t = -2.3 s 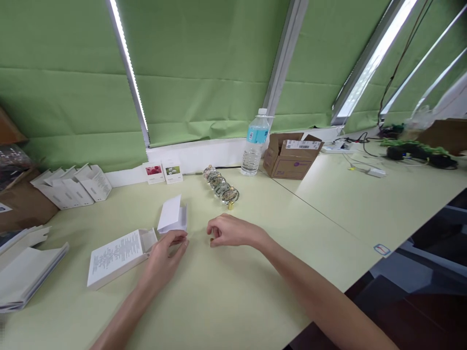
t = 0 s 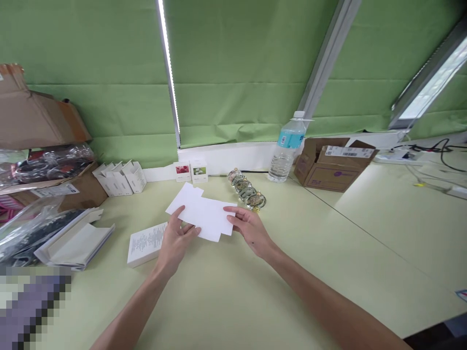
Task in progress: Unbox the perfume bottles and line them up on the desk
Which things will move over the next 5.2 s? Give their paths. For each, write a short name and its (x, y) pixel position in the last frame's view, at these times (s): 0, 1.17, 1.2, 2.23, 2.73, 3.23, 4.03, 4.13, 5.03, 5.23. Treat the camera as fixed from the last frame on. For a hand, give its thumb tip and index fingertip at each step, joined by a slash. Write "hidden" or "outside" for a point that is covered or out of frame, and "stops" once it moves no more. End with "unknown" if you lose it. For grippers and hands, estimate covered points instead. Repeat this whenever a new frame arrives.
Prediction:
white folded cardboard insert: (203, 213) (200, 212) (200, 212) (79, 224) (55, 225) (75, 222) (73, 222) (73, 222) (73, 230) (73, 230)
left hand: (199, 226)/(185, 206) (195, 222)/(188, 207) (195, 223)/(187, 207) (66, 239)/(65, 222) (42, 241)/(17, 220) (44, 241)/(45, 230) (50, 242)/(58, 236) (50, 243)/(58, 238) (52, 245)/(50, 248) (49, 246)/(46, 248)
right hand: (228, 218)/(223, 211) (226, 219)/(222, 210) (226, 220)/(222, 210) (226, 218)/(221, 214) (225, 220)/(220, 218) (223, 221)/(220, 220) (223, 224)/(220, 223) (223, 224)/(219, 225) (220, 229)/(217, 231) (220, 229)/(217, 231)

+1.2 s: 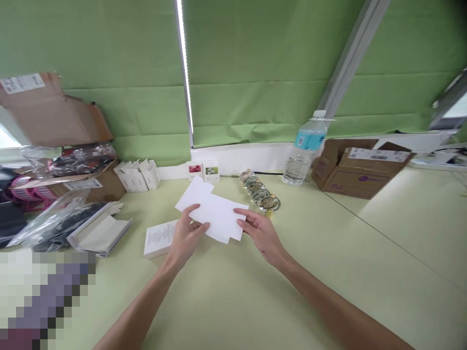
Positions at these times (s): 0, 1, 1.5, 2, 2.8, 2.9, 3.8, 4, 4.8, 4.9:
white folded cardboard insert: (213, 211) (104, 215) (85, 215) (101, 213) (99, 213) (99, 213) (99, 220) (99, 220) (99, 229) (99, 229)
white perfume box with printed text: (161, 238) (161, 238) (161, 238) (161, 238) (161, 238) (161, 238) (161, 238) (161, 238) (168, 235) (166, 230)
left hand: (209, 221)/(200, 205) (93, 227)/(92, 213) (74, 228)/(56, 208) (76, 228)/(76, 218) (81, 230)/(87, 225) (80, 231)/(87, 226) (81, 232)/(80, 235) (80, 233)/(77, 235) (166, 251)/(160, 222) (166, 246)/(158, 221)
right hand: (239, 220)/(235, 210) (239, 218)/(234, 215) (237, 221)/(233, 218) (236, 222)/(232, 220) (236, 224)/(232, 224) (235, 225)/(231, 225) (233, 229)/(229, 231) stops

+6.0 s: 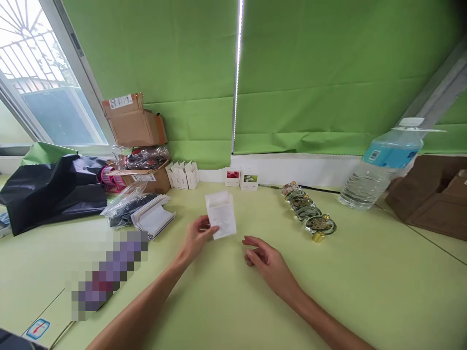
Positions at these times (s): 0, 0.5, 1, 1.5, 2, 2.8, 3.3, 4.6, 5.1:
white perfume box with printed text: (222, 215) (196, 178) (194, 175) (199, 175) stops
white perfume box with green picture: (250, 181) (250, 181) (250, 181) (250, 181) (252, 180) (258, 214) (261, 230) stops
left hand: (217, 225)/(215, 217) (200, 187)/(194, 189) (202, 183)/(192, 188) (233, 180)/(230, 172) (251, 185)/(253, 173) (258, 212)/(255, 206) (267, 240)/(269, 226) (264, 239)/(263, 227) (264, 239)/(262, 231)
right hand: (248, 249)/(243, 239) (247, 251)/(241, 248) (247, 250)/(240, 248) (248, 250)/(241, 248) (250, 251)/(241, 248) (278, 236)/(271, 222) (279, 241)/(272, 223) (275, 231)/(270, 226) (274, 235)/(274, 225)

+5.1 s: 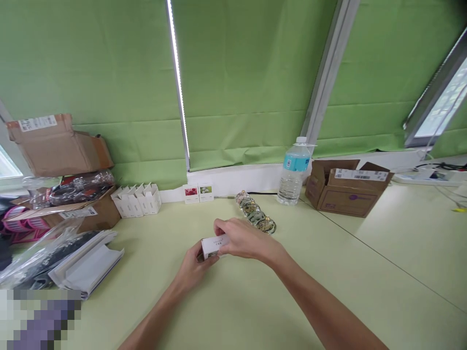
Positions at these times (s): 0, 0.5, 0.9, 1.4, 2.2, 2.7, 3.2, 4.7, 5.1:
left hand: (218, 256)/(217, 247) (215, 251)/(215, 240) (206, 248)/(198, 232) (204, 248)/(208, 233) (207, 248)/(207, 233) (205, 251)/(210, 238) (208, 248)/(211, 240) (192, 257)/(202, 242) (193, 257)/(202, 243)
right hand: (224, 251)/(223, 240) (216, 238)/(219, 242) (216, 240)/(220, 248) (217, 229)/(215, 230) (233, 227)/(226, 227) (219, 238)/(224, 248) (219, 234)/(221, 247) (221, 249)/(210, 245) (223, 249)/(213, 247)

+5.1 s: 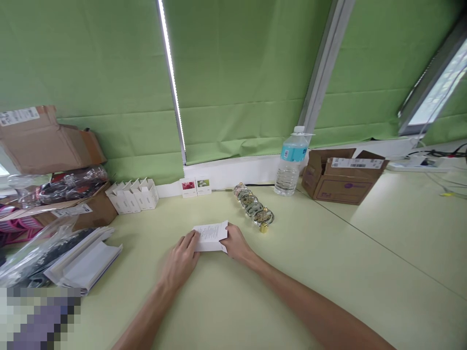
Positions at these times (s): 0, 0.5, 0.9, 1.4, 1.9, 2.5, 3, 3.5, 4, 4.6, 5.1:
white perfume box with green picture: (210, 237) (207, 234) (204, 233) (203, 232) (203, 233) (202, 233) (201, 232) (197, 229) stops
round glass perfume bottle with silver neck: hidden hidden (221, 230) (222, 232) (224, 235) (224, 233) (226, 229) (234, 233) (223, 256) (218, 252) (217, 254)
silver bottle cap: hidden hidden (228, 228) (230, 225) (232, 228) (235, 231) hidden hidden hidden (220, 238) (220, 239)
left hand: (193, 249)/(201, 235) (189, 247)/(197, 233) (184, 245)/(191, 231) (185, 244)/(189, 231) (186, 245)/(191, 233) (185, 245)/(190, 232) (184, 245)/(191, 232) (200, 243)/(193, 228) (226, 262)/(225, 243) (222, 258)/(218, 250) (222, 258)/(219, 255)
right hand: (222, 241)/(212, 239) (221, 237)/(220, 239) (223, 235)/(221, 236) (224, 228)/(224, 230) (220, 226)/(220, 231) (225, 227)/(227, 231) (229, 222)/(230, 222) (236, 229)/(237, 229) (229, 254)/(227, 255) (221, 248)/(228, 245) (221, 244)/(231, 249)

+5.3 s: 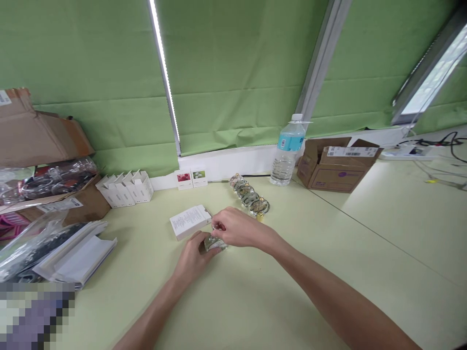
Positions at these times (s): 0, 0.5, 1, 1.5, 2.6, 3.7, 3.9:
round glass perfume bottle with silver neck: (214, 243) (216, 240) (213, 239) (212, 241) (217, 241) (259, 221) (266, 218)
silver bottle cap: (217, 227) (232, 219) (220, 272) (220, 265) stops
small silver spray nozzle: hidden (216, 230) (213, 229) (214, 228) (232, 266) stops
right hand: (218, 233)/(227, 240) (232, 228)/(236, 234) (228, 275)/(226, 274) (214, 233)/(219, 234) (234, 251)/(230, 242) unknown

